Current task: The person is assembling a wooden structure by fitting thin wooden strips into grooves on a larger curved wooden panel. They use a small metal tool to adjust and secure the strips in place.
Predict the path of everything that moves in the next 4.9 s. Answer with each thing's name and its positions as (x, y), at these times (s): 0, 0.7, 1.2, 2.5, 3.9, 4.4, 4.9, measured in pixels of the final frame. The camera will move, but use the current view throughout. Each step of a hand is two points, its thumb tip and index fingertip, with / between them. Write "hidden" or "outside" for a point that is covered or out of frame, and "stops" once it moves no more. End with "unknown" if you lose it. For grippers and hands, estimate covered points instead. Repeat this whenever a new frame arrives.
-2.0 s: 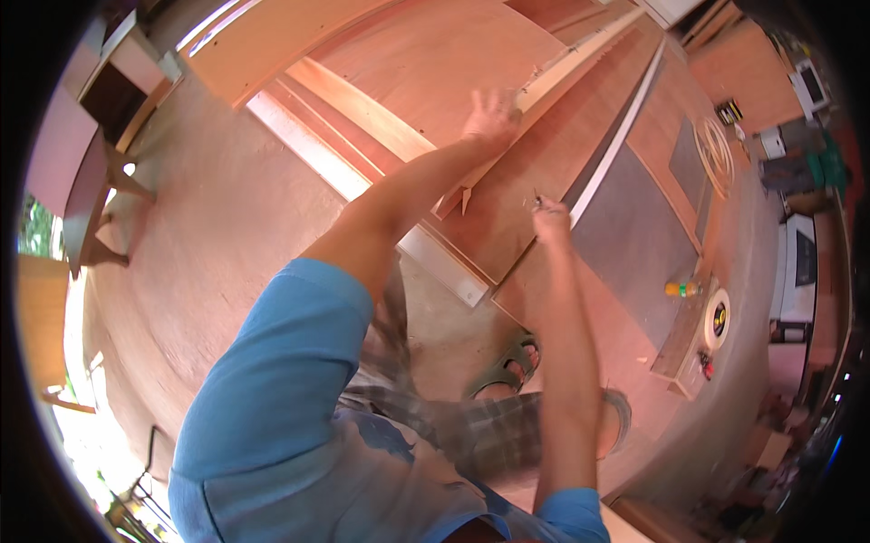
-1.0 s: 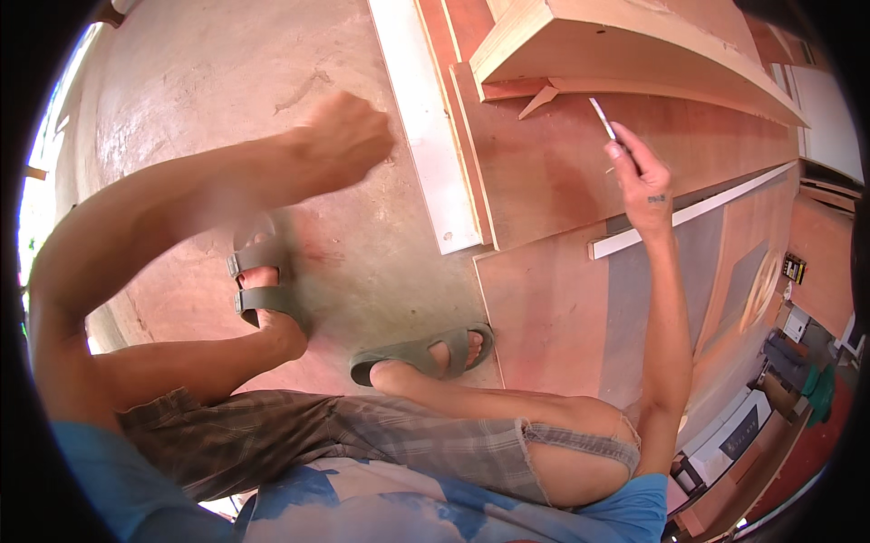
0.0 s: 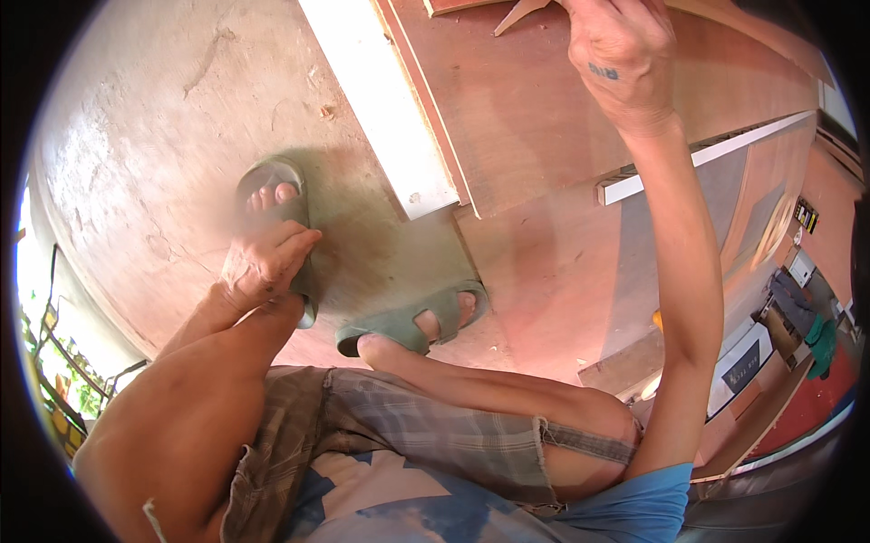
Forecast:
long light wooden panel: (727, 19) (727, 19) (727, 19) (727, 19) hidden (791, 50) (785, 106)
small metal blade tool: outside outside (512, 7) (513, 21) (488, 277) (502, 306) (523, 277)
left hand: (302, 244)/(311, 233) (297, 255)/(313, 238) (297, 254)/(314, 239) (309, 243)/(327, 230) outside outside (518, 89)/(499, 50)
right hand: outside (557, 0)/outside (557, 24)/outside (513, 39)/(511, 30) (479, 300)/(494, 272) (491, 322)/(488, 295) (508, 282)/(504, 272)

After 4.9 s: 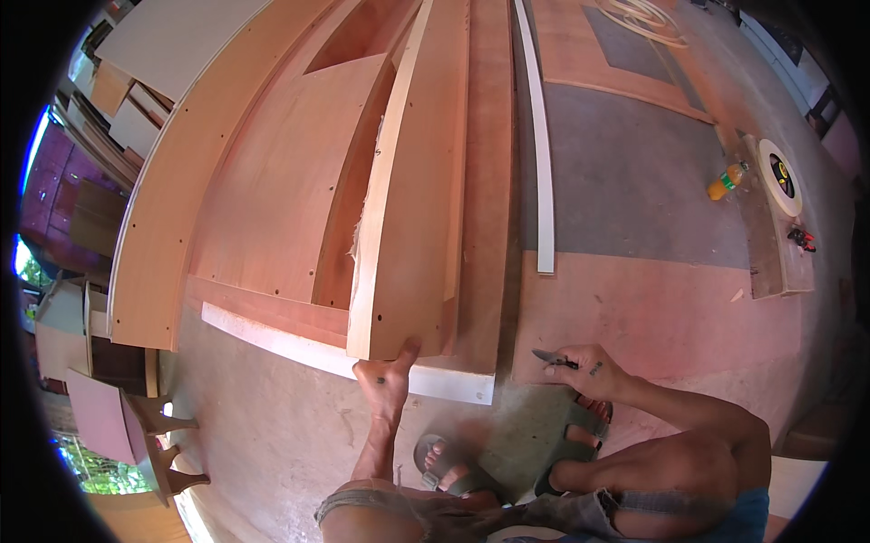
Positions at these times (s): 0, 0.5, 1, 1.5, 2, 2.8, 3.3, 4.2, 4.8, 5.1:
long light wooden panel: (419, 183) (423, 193) (449, 177) (454, 254) (452, 246) (452, 355) stops
small metal blade tool: (557, 360) (551, 334) (547, 287) (555, 309) (559, 315) (599, 307) (588, 340) (521, 325) (528, 346) (529, 352)
left hand: (414, 339)/(404, 333) (423, 341)/(407, 330) (450, 336)/(460, 323) (464, 369)/(480, 362) (442, 374)/(477, 369) (440, 366)/(428, 358) (516, 321)/(515, 329) (539, 430)/(543, 407) (514, 416)/(514, 413) (518, 420)/(517, 418)
right hand: (550, 372)/(548, 370) (543, 346)/(535, 345) (536, 292)/(526, 283) (544, 319)/(534, 316) (548, 323)/(539, 317) (589, 302)/(586, 296) (593, 353)/(582, 339) (527, 316)/(520, 307) (528, 337)/(532, 328) (531, 338)/(533, 333)

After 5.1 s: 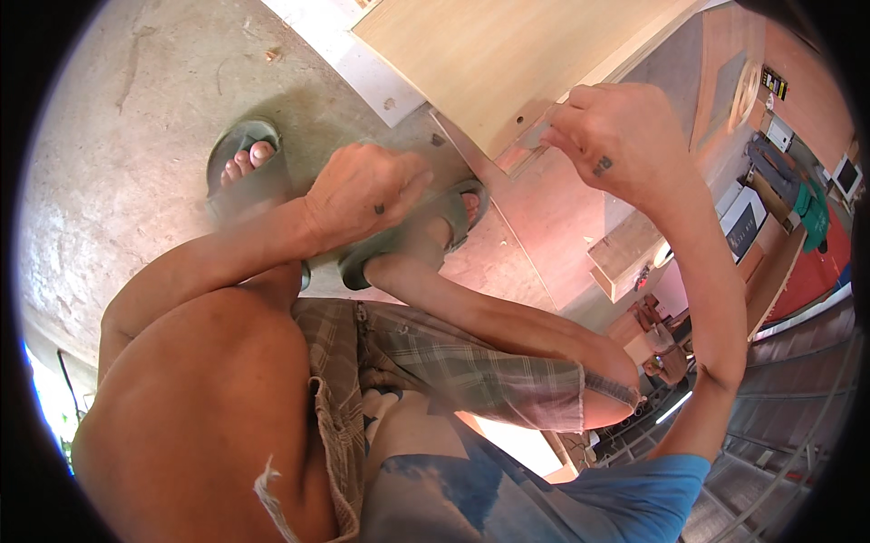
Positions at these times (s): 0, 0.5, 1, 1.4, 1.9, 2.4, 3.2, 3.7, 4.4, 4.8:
long light wooden panel: (514, 48) (514, 48) (514, 48) (514, 48) (514, 48) (514, 48) (514, 48) (514, 48) (514, 48) outside
small metal blade tool: (541, 133) (541, 132) (533, 149) (590, 209) (561, 118) (554, 119) (636, 152) (570, 173) (510, 117) (514, 112)
left hand: (420, 182)/(414, 175) (416, 187)/(410, 180) (437, 194)/(461, 162) (492, 192)/(515, 124) (415, 235)/(387, 228) (387, 231)/(385, 233) (508, 123)/(523, 100) (529, 92)/(530, 79) (501, 33)/(503, 3) (339, 20)/(316, 35)
right hand: (566, 127)/(574, 125) (564, 130)/(574, 128) (552, 151)/(571, 145) (602, 223)/(605, 200) (608, 118)/(582, 99) (595, 124)/(561, 104) (621, 170)/(629, 150) (554, 180)/(558, 173) (508, 109)/(509, 89) (495, 121)/(505, 91)

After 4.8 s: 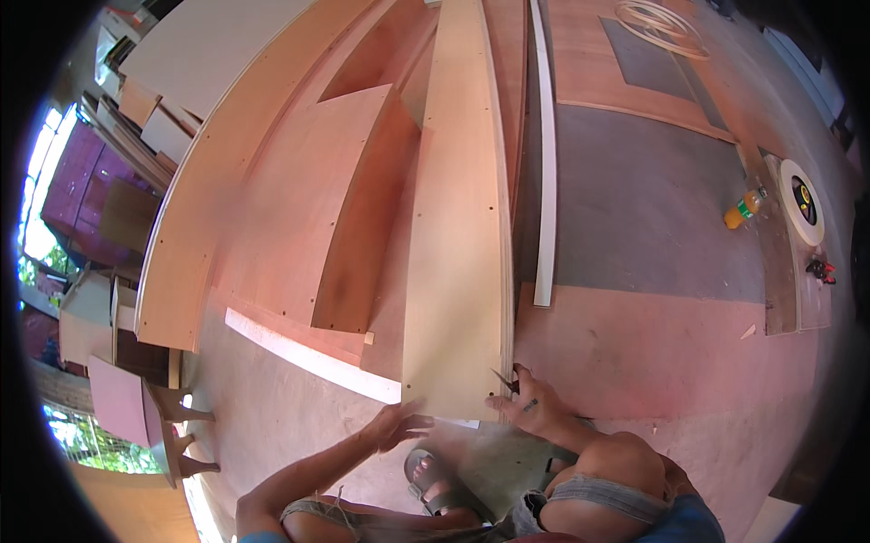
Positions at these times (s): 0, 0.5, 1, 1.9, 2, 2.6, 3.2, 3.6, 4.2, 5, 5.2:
long light wooden panel: (459, 210) (456, 217) (422, 241) (384, 289) (384, 292) (386, 278) (383, 292) (375, 352) (380, 374) (376, 398) (381, 398)
small metal blade tool: (508, 383) (510, 387) (480, 392) (498, 417) (502, 416) (476, 383) (386, 270) (470, 293) (473, 407) (425, 413) (423, 410)
left hand: (416, 400)/(423, 404) (424, 391)/(430, 389) (382, 410)/(378, 409) (341, 443)/(329, 440) (341, 442)/(328, 440) (340, 436)/(316, 421) (364, 443)/(353, 421) (375, 437)/(360, 431) (430, 416)/(406, 398) (403, 432)/(411, 427) (409, 446)/(416, 445)
right hand: (486, 402)/(503, 374) (495, 396)/(509, 368) (472, 404)/(485, 400) (478, 429)/(480, 406) (484, 428)/(486, 406) (468, 387)/(456, 373) (390, 274)/(378, 240) (456, 313)/(472, 305) (478, 417)/(475, 405) (423, 418)/(430, 420) (422, 414)/(427, 418)

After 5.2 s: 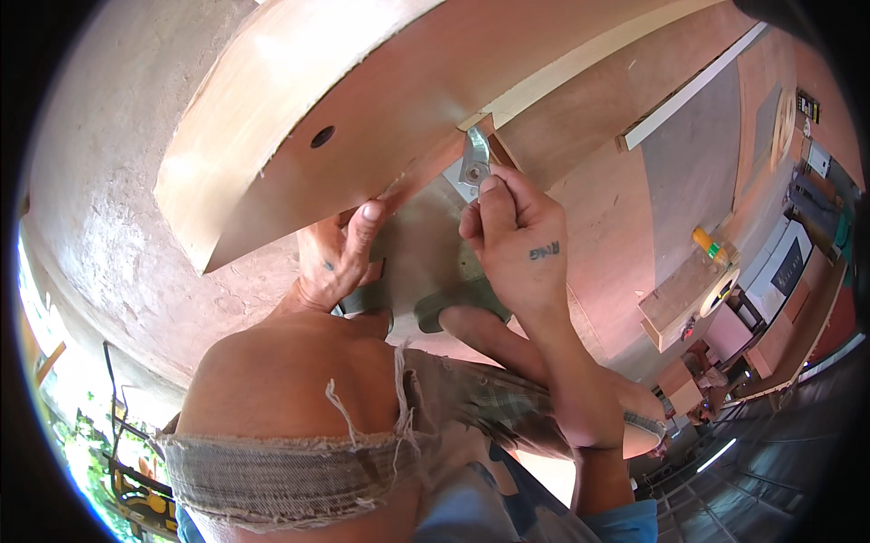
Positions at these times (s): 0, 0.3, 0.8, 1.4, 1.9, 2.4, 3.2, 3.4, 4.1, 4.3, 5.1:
long light wooden panel: (394, 88) (397, 83) (397, 83) (397, 83) (388, 88) (382, 89) (383, 80) (383, 86) (392, 69) stops
small metal blade tool: (477, 166) (513, 179) (498, 171) (521, 174) (506, 154) (506, 146) (504, 143) (506, 142) (511, 142) (515, 131) (512, 134)
left hand: (383, 203)/(370, 191) (397, 251)/(401, 235) (435, 197)/(452, 159) (454, 216)/(482, 183) (477, 195)/(495, 171) (475, 188)/(497, 163) (475, 180)/(492, 159) (478, 176)/(499, 156) (489, 179)/(496, 163) (489, 178)/(496, 162) (473, 171)/(483, 156)
right hand: (486, 177)/(465, 177) (527, 187)/(500, 174) (514, 194)/(491, 187) (536, 185)/(510, 186) (517, 170)/(498, 193) (514, 158)/(503, 185) (511, 165)/(497, 187) (516, 162)/(508, 190) (522, 146)/(518, 173) (532, 137)/(531, 162) (522, 141)/(520, 167)

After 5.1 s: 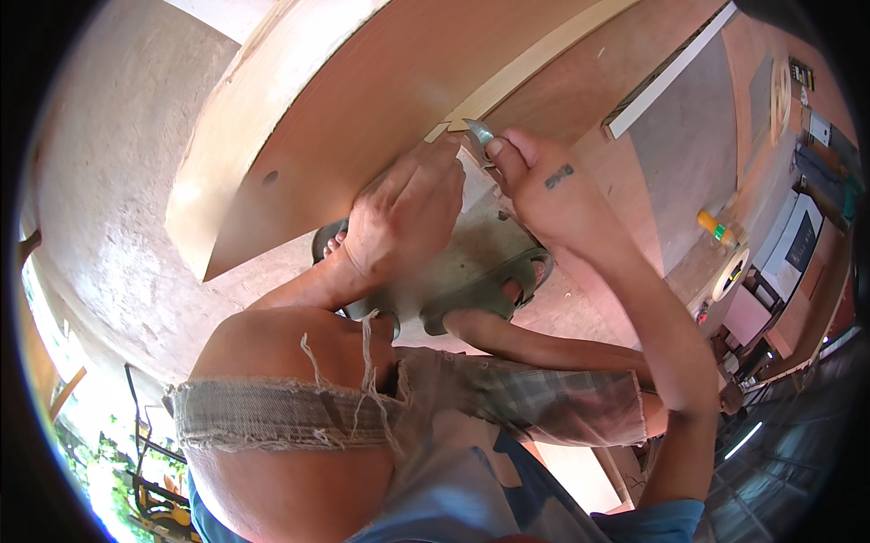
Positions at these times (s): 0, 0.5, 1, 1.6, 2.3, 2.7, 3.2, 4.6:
long light wooden panel: (360, 95) (357, 92) (359, 87) (361, 86) (367, 79) (366, 74) (378, 75) (386, 80)
small metal blade tool: (483, 137) (485, 131) (483, 136) (499, 131) (495, 125) (489, 123) (480, 150) (506, 151)
left hand: (449, 177)/(455, 162) (447, 175)/(451, 161) (447, 176)/(453, 160) (439, 174)/(449, 157) (438, 168)/(447, 157) (442, 170)/(448, 161) (441, 203)/(456, 189) (449, 238)/(478, 218)
right hand: (492, 143)/(496, 167) (499, 138)/(506, 155) (492, 135)/(494, 165) (513, 130)/(524, 161) (510, 124)/(521, 150) (504, 119)/(512, 147) (493, 152)/(503, 167) (523, 175)/(518, 149)

